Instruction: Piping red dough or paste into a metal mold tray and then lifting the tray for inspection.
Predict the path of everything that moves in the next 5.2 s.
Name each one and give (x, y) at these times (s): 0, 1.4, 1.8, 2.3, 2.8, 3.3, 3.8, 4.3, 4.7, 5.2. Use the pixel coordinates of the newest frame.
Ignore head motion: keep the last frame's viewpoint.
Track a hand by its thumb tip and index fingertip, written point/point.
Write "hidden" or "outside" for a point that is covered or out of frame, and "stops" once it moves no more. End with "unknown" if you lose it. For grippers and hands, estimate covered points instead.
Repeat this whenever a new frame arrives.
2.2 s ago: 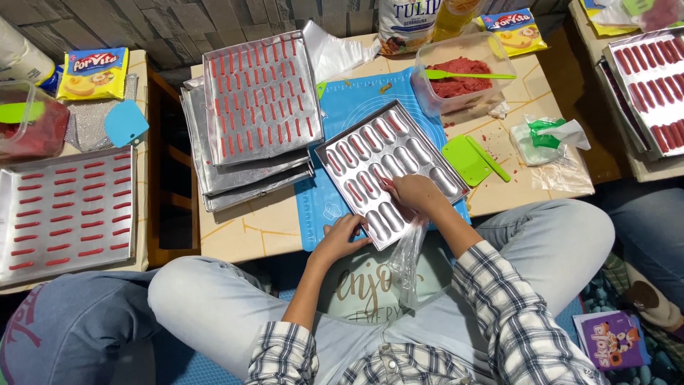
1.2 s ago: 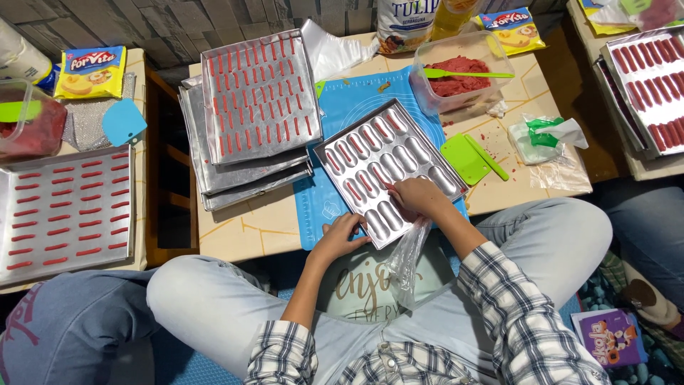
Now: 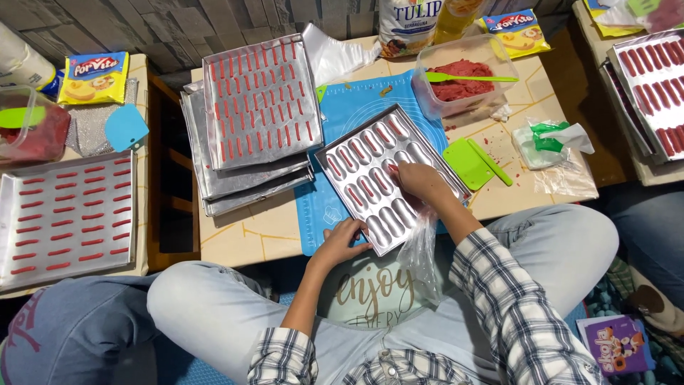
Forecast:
clear piping bag of red dough: (422, 216) (422, 216) (423, 216) (424, 217) (426, 221) (429, 222) (439, 223) (441, 210) (436, 206) (436, 206)
right hand: (392, 171)/(404, 174) (393, 170)/(404, 175) (392, 171)/(403, 177) (396, 174)/(405, 181) (400, 179)/(409, 185) (403, 185)/(411, 190) (406, 185)/(415, 189) (417, 162)/(426, 167) (404, 159)/(415, 165) (406, 159)/(415, 165)

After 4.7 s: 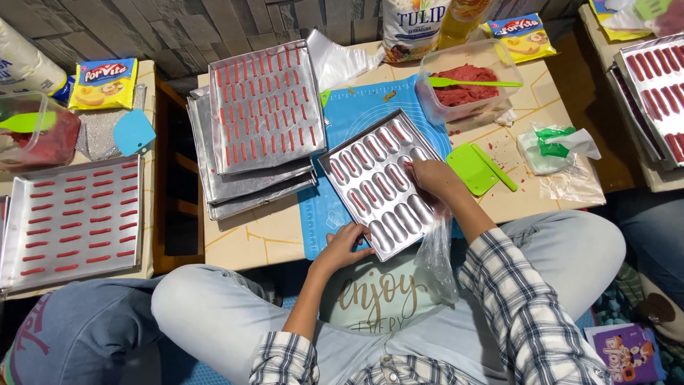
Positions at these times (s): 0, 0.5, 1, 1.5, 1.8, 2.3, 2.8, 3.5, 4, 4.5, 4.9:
clear piping bag of red dough: (438, 214) (438, 213) (439, 214) (440, 215) (442, 216) (445, 220) (446, 222) (461, 223) (418, 268) (409, 267) (391, 270)
left hand: (374, 250)/(368, 238) (373, 251)/(368, 239) (374, 250)/(368, 238) (373, 250)/(367, 238) (373, 251)/(368, 239) (373, 251)/(367, 239) (372, 251)/(367, 239) (368, 244)/(363, 238) (389, 254)/(384, 230) (410, 267)/(422, 264) (403, 261)/(407, 267)
right hand: (406, 166)/(417, 172) (408, 166)/(418, 172) (408, 167)/(418, 173) (409, 170)/(418, 177) (412, 174)/(420, 179) (414, 176)/(421, 183) (414, 179)/(421, 186) (430, 180)/(432, 187) (422, 212)/(414, 232) (411, 229)/(406, 242) (378, 263)/(382, 253)

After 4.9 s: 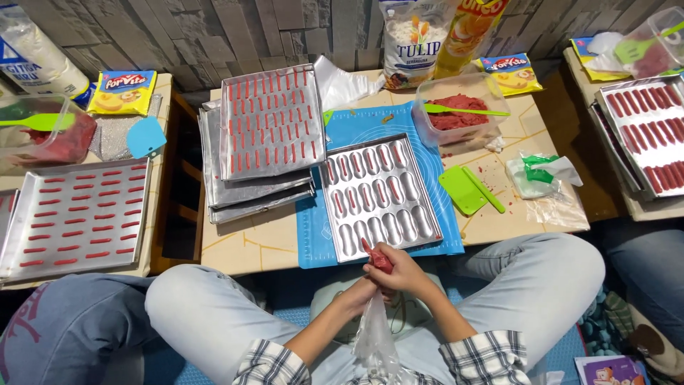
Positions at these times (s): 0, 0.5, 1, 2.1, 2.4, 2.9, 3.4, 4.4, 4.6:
clear piping bag of red dough: (379, 280) (379, 277) (381, 260) (379, 264) (380, 265) (381, 264) (391, 257) (451, 223) (450, 222)
left hand: (391, 273)/(395, 279) (387, 279)/(389, 282) (384, 256)/(384, 272) (386, 260)/(384, 276) (386, 260)/(384, 276) (386, 258)/(384, 274) (392, 255)/(396, 268) (336, 256)/(337, 240) (339, 259)/(339, 244)
right hand: (367, 271)/(371, 262) (364, 257)/(366, 249) (370, 232)/(382, 233) (374, 225)/(366, 240) (376, 224)/(372, 240) (378, 222)/(376, 240) (392, 214)/(389, 226) (414, 184)/(430, 190) (418, 185)/(430, 188)

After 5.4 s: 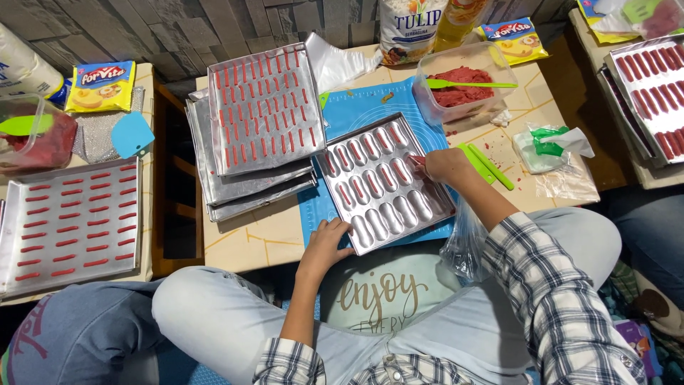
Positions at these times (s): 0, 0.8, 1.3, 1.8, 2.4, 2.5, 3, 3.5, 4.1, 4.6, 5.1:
clear piping bag of red dough: (460, 203) (461, 204) (461, 204) (464, 206) (466, 208) (466, 208) (466, 208) (468, 209) (470, 211) (473, 212) (466, 242)
left hand: (353, 253)/(350, 236) (352, 252)/(350, 235) (352, 252)/(349, 235) (352, 253)/(349, 236) (351, 253)/(349, 236) (351, 252)/(349, 235) (351, 253)/(349, 235) (350, 253)/(348, 235) (351, 252)/(348, 235) (341, 243)/(346, 227) (342, 223)/(336, 226)
right hand: (426, 165)/(435, 167) (429, 166)/(437, 169) (430, 170)/(439, 170) (435, 174)/(441, 174) (437, 178)/(441, 179) (438, 178)/(441, 178) (440, 178)/(443, 179) (441, 180)/(445, 179) (447, 187)/(447, 181) (438, 187)/(449, 186) (445, 207)/(447, 212)

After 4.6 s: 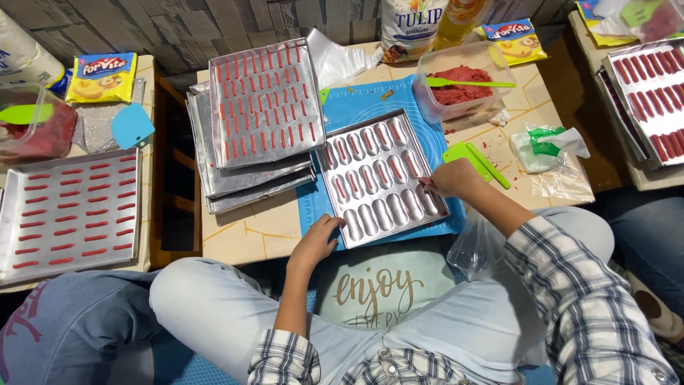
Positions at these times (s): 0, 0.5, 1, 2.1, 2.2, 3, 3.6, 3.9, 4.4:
metal mold tray with oval cavities: (382, 178) (379, 182) (394, 191) (315, 123) (314, 120) (334, 126) stops
clear piping bag of red dough: (468, 212) (461, 240) (451, 268) (411, 239) (411, 240) stops
left hand: (337, 240)/(342, 224) (339, 220)/(333, 223) (360, 234)/(358, 227) (347, 216)/(338, 206) (345, 218)/(337, 206) (363, 216)/(359, 208) (365, 217)/(364, 213) (364, 216)/(364, 212) (365, 213)/(364, 218)
right hand: (435, 187)/(446, 186) (441, 206)/(443, 210) (448, 223)/(432, 236) (375, 213)/(388, 218) (375, 213)/(386, 219) (371, 207)/(380, 209) stops

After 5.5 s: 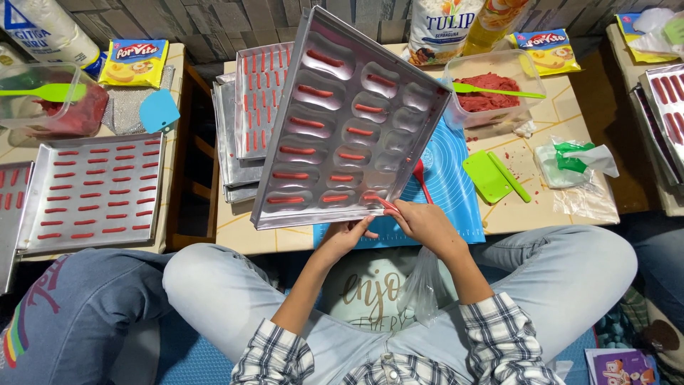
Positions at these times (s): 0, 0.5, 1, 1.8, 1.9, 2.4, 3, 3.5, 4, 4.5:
metal mold tray with oval cavities: (349, 127) (349, 126) (346, 123) (373, 133) stops
left hand: (374, 217)/(371, 225) (373, 217)/(371, 223) (369, 214)/(366, 220) (380, 231)/(377, 216) (380, 230)/(376, 214) (380, 229)/(377, 214) stops
right hand: (391, 209)/(400, 216) (390, 208)/(403, 217) (399, 205)/(407, 218) (398, 201)/(406, 209) (398, 202)/(405, 209) (398, 202)/(404, 208) (399, 201)/(405, 209) stops

